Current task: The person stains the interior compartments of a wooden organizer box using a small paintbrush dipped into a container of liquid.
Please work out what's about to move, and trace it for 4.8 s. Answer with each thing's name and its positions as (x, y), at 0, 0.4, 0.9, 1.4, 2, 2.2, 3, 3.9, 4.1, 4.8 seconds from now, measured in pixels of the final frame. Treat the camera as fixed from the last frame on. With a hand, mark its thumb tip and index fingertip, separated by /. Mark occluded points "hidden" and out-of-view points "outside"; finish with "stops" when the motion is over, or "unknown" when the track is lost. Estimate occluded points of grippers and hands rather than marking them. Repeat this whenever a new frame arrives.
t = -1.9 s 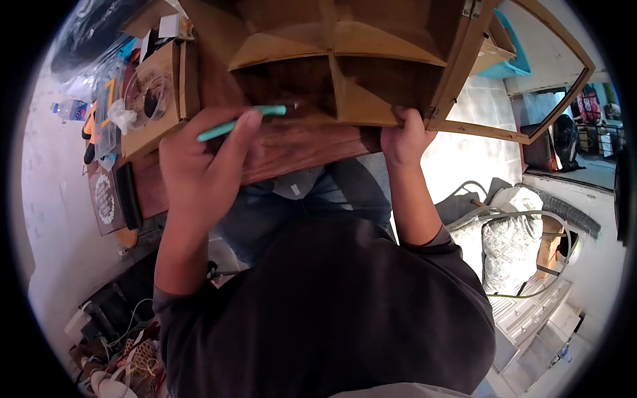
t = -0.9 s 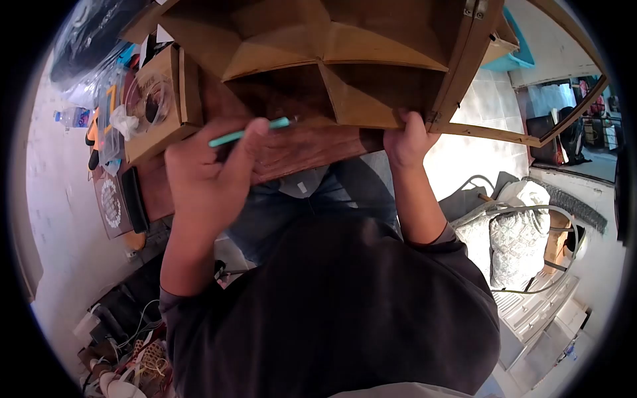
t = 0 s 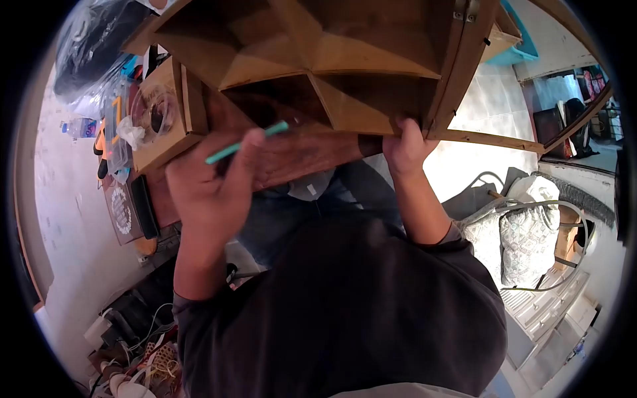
teal-handled paintbrush: (259, 136) (256, 138) (259, 150) (253, 152) (250, 151) (266, 156) (264, 125) (275, 114) (281, 126) (118, 139)
wooden organizer box with hinged lid: (310, 72) (310, 70) (312, 70) (319, 69) (324, 66) (326, 64) (334, 65) (362, 50) (371, 48) (374, 53)
left hand: (259, 133)/(256, 148) (256, 138)/(255, 145) (272, 158)/(261, 151) (253, 159)/(248, 151) (258, 156)/(251, 153) (261, 164)/(254, 159) (270, 124)/(267, 124) (274, 115)/(277, 116) (283, 121)/(284, 122) (109, 141)/(116, 131)
right hand: (399, 120)/(421, 85) (397, 120)/(419, 85) (398, 120)/(420, 88) (399, 120)/(425, 84) (399, 120)/(427, 84) (400, 118)/(428, 81) (401, 117)/(424, 82) (407, 112)/(421, 78) stops

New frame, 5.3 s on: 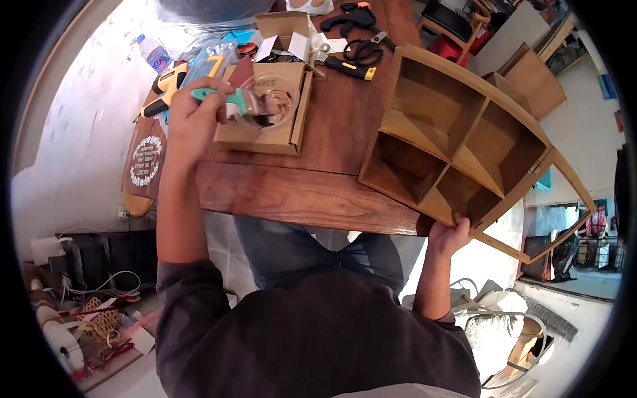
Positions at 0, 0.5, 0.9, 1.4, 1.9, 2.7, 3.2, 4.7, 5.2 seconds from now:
teal-handled paintbrush: (230, 99) (380, 188) (395, 190) (403, 181) (405, 184) (399, 191) (391, 201) (396, 200) (381, 211)
left hand: (222, 94)/(233, 90) (383, 191)/(383, 184) (403, 189)/(399, 188) (409, 180)/(404, 178) (414, 186)/(404, 184) (401, 198)/(398, 198) (396, 207)/(397, 204) (388, 195)/(400, 201) (376, 200)/(385, 211)

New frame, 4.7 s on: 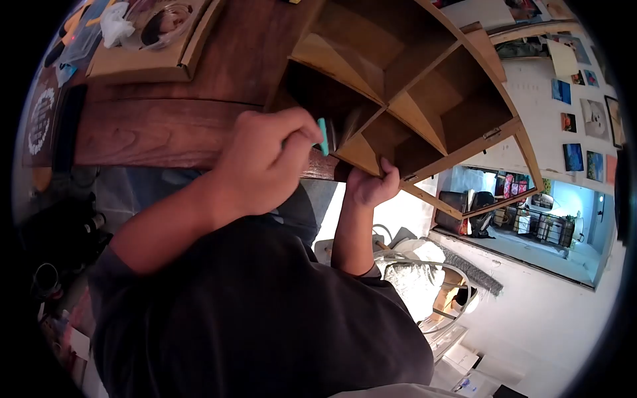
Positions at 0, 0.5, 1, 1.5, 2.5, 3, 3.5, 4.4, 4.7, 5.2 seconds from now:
teal-handled paintbrush: (313, 137) (292, 151) (309, 160) (288, 152) (69, 37) outside (127, 3) outside (240, 105) (298, 134)
wooden organizer box with hinged lid: (385, 106) (383, 103) (368, 98) (368, 95) (371, 77) (354, 71) (347, 71) (352, 63) (365, 68) (400, 95)
left hand: (303, 129)/(318, 138) (286, 136)/(298, 151) (297, 175)/(301, 162) (284, 176)/(286, 151) unknown
right hand: (387, 162)/(398, 138) (387, 162)/(401, 139) (382, 161)/(407, 142) (384, 162)/(412, 142) (404, 136)/(393, 120) (390, 138)/(384, 121) (388, 139)/(384, 125) (391, 132)/(385, 120) (387, 139)/(386, 119) (389, 161)/(394, 129)

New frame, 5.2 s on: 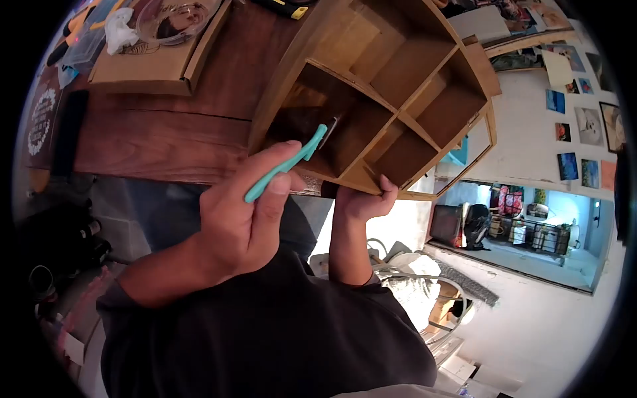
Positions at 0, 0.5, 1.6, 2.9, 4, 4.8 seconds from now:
teal-handled paintbrush: (301, 155) (305, 164) (311, 197) (316, 201) (285, 136) (298, 129)
wooden organizer box with hinged lid: (397, 113) (390, 122) (403, 127) (398, 129) (361, 114) (362, 109)
left hand: (273, 179)/(289, 140) (297, 184)/(302, 152) (281, 210)/(305, 176) (286, 214)/(312, 178) (279, 151)/(284, 130) (295, 151)/(309, 126)

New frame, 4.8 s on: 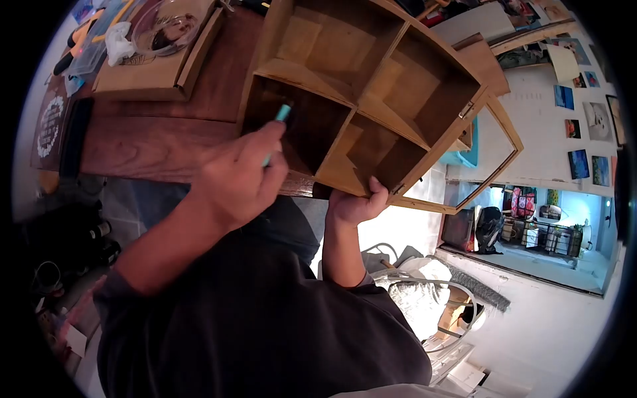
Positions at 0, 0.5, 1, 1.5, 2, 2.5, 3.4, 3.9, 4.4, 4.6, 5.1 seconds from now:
teal-handled paintbrush: (278, 127) (280, 114) (300, 153) (328, 201) (349, 187) (332, 54) (257, 53) (361, 109) (357, 185) (355, 155) (328, 165)
wooden organizer box with hinged lid: (355, 107) (350, 102) (340, 95) (336, 87) (340, 85) (337, 85) (302, 113) (300, 119) (299, 120) (294, 121) (284, 116)
left hand: (276, 150)/(288, 124) (261, 143)/(282, 119) (277, 175)/(315, 154) (302, 212)/(338, 207) (321, 210)/(356, 200) outside (230, 4)/(244, 11) (363, 88)/(370, 96) (362, 173)/(361, 177) (358, 153)/(360, 147) (330, 172)/(336, 165)
right hand: (376, 181)/(387, 153) (372, 179)/(389, 157) (373, 177)/(391, 159) (369, 173)/(377, 161) (372, 170)/(380, 158) (394, 151)/(386, 145) (382, 102)/(372, 98) (379, 89)/(365, 86) (380, 90)/(368, 90) (376, 90)/(364, 90) (372, 89)/(361, 89)

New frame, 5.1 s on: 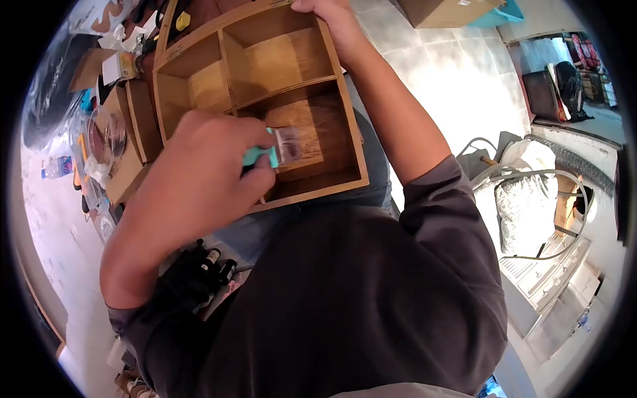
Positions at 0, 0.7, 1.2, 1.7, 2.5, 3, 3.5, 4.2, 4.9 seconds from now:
teal-handled paintbrush: (261, 151) (289, 124) (292, 159) (286, 160) (291, 125) (318, 139) (294, 131) (280, 113) (127, 149)
wooden organizer box with hinged lid: (235, 107) (229, 110) (228, 109) (231, 110) (248, 97) (242, 99) (241, 97) (236, 102) (232, 107)
left hand: (268, 158)/(273, 143) (281, 134)/(282, 122) (293, 172)/(295, 155) (283, 170)/(279, 164) (287, 138)/(280, 128) (304, 138)/(299, 126) (293, 155)/(296, 145) (275, 145)/(281, 124) (78, 182)/(96, 155)

